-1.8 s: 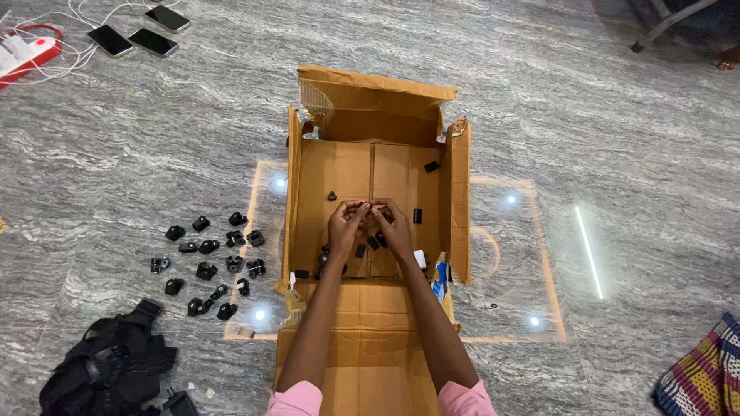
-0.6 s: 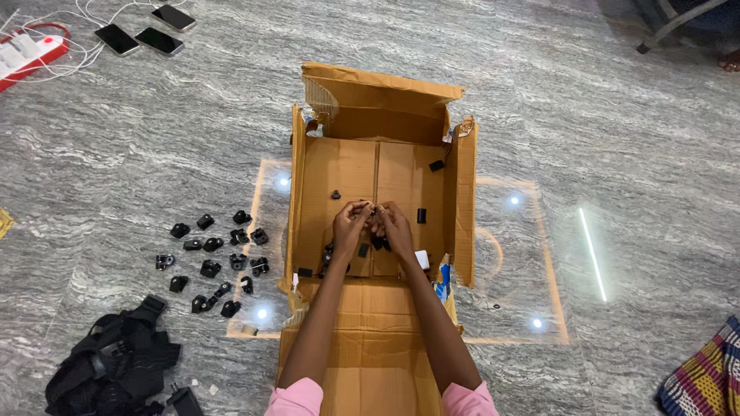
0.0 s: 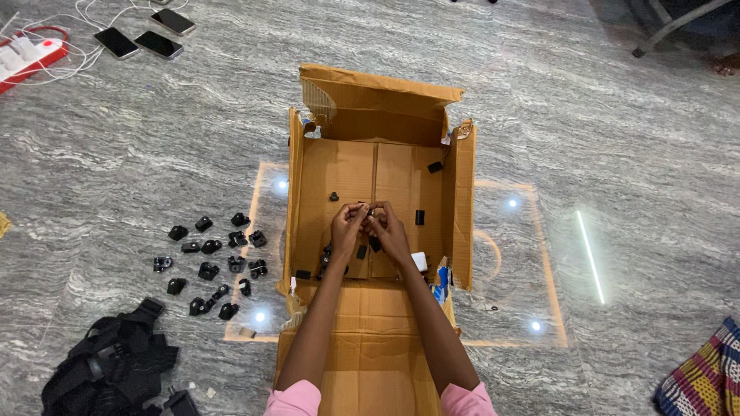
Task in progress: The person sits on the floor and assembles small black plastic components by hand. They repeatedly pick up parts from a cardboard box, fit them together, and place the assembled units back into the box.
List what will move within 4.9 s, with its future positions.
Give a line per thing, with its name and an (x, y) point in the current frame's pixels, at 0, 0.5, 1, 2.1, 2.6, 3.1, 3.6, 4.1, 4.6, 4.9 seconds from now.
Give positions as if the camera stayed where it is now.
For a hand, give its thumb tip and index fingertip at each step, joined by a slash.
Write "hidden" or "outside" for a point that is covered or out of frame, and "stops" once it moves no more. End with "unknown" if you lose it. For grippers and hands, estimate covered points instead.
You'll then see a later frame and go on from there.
round black plastic mount: (370, 213) (368, 210) (364, 212) (368, 213) (368, 212) (350, 207) (348, 208) (355, 211) (358, 213) (360, 215)
left hand: (365, 206)/(365, 207) (365, 207)/(367, 206) (364, 206)/(363, 207) (378, 215)/(371, 206) (369, 214)/(370, 207) (353, 203)/(348, 201) (351, 204)/(347, 206) (354, 206)/(351, 206) (359, 209)/(359, 210) (361, 209)/(362, 210)
right hand: (369, 216)/(368, 209) (369, 215)/(371, 204) (372, 209)/(366, 217) (379, 206)/(372, 220) (377, 209)/(371, 221) (387, 205)/(390, 207) (374, 208)/(377, 204) (364, 215)/(367, 203) (363, 219)/(370, 210) (362, 221)/(371, 214)

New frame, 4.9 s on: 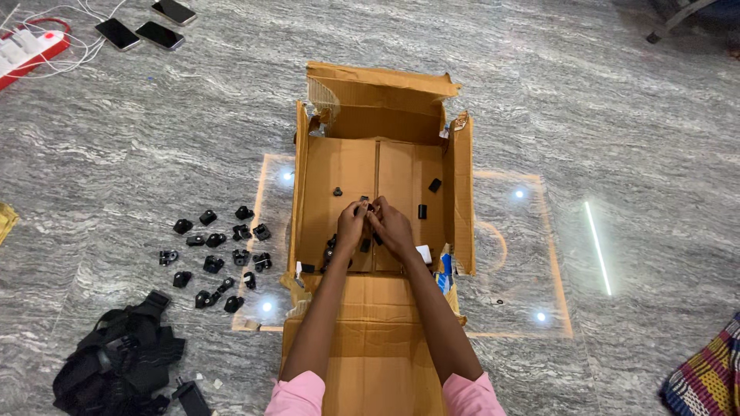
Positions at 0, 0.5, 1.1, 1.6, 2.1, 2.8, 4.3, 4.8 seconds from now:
round black plastic mount: (365, 208) (364, 209) (365, 208) (365, 209) (376, 198) (380, 207) (382, 215) (382, 215)
left hand: (366, 202)/(368, 202) (369, 208)/(375, 203) (370, 204)/(371, 199) (372, 208)/(375, 202) (364, 205)/(361, 192) (377, 247)/(373, 231) (335, 243)/(334, 242) (360, 223)/(368, 221)
right hand: (368, 213)/(376, 207) (378, 208)/(377, 211) (379, 204)/(374, 210) (379, 207)/(375, 211) (383, 201)/(379, 197) (381, 207)/(385, 208) (392, 226)/(400, 220) (402, 221)/(398, 215)

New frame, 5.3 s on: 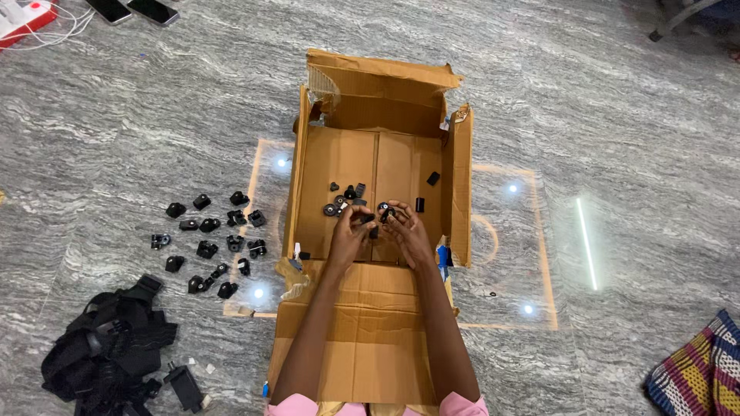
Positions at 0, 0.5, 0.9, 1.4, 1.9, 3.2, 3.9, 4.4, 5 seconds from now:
black plastic mount adapter: (387, 215) (389, 214) (387, 217) (386, 218) (387, 218) (392, 206) (390, 217) (363, 221) (172, 254)
small black thumb screw: (365, 218) (370, 216) (373, 217) (373, 218) (378, 218) (384, 209) (370, 216) (357, 222) (167, 256)
left hand: (373, 223)/(369, 213) (372, 221)/(373, 204) (373, 221)/(377, 205) (377, 224)/(380, 206) (385, 224)/(383, 205) (389, 216)/(388, 198) (388, 226)/(395, 194) (364, 234)/(353, 211) (176, 256)/(147, 247)
right hand: (389, 216)/(389, 204) (391, 217)/(391, 208) (387, 222)/(388, 211) (384, 221)/(385, 211) (383, 225)/(387, 214) (394, 213)/(391, 205) (395, 213)/(386, 211) (396, 214)/(405, 193) (369, 239)/(374, 211)

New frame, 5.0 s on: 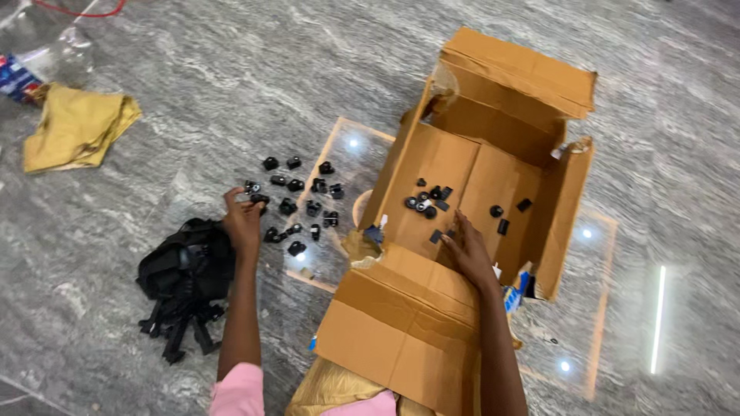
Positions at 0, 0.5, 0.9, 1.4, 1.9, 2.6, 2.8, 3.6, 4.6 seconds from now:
white charger cube: (496, 270) (496, 270) (496, 270) hidden hidden (465, 253) (460, 247) (467, 229) (468, 198)
left hand: (262, 202)/(241, 188) (275, 199)/(260, 178) (289, 174)/(256, 153) (446, 243)/(457, 213) (441, 258)/(452, 229) (441, 254)/(454, 228) (441, 252)/(452, 228) (442, 232)/(451, 221) (456, 218)/(457, 192)
right hand: (444, 238)/(457, 211) (443, 238)/(455, 217) (439, 241)/(446, 223) (483, 236)/(504, 224) (463, 246)/(485, 235) (451, 264)/(479, 248) (439, 259)/(467, 245) (451, 225)/(465, 232) (471, 214)/(474, 189)

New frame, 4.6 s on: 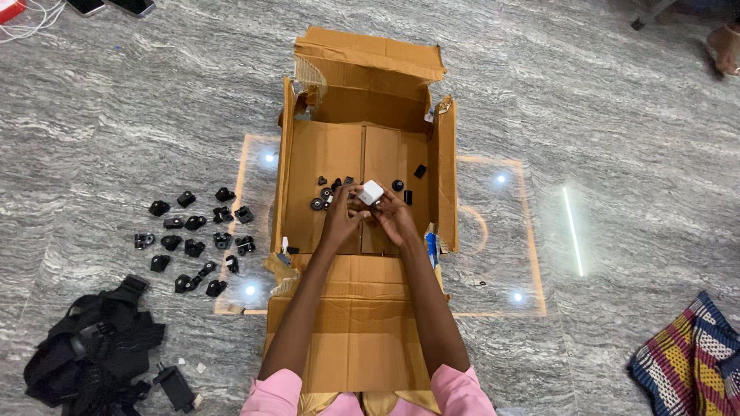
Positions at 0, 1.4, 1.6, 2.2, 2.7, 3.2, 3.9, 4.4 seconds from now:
small black thumb screw: hidden (341, 199) (349, 203) (355, 203) stops
left hand: (366, 214)/(360, 189) (351, 203)/(346, 196) (359, 202)/(358, 193) (365, 205)/(361, 192) (367, 206)/(362, 196) (365, 206)/(361, 193) (364, 201)/(361, 192) (361, 200)/(359, 192)

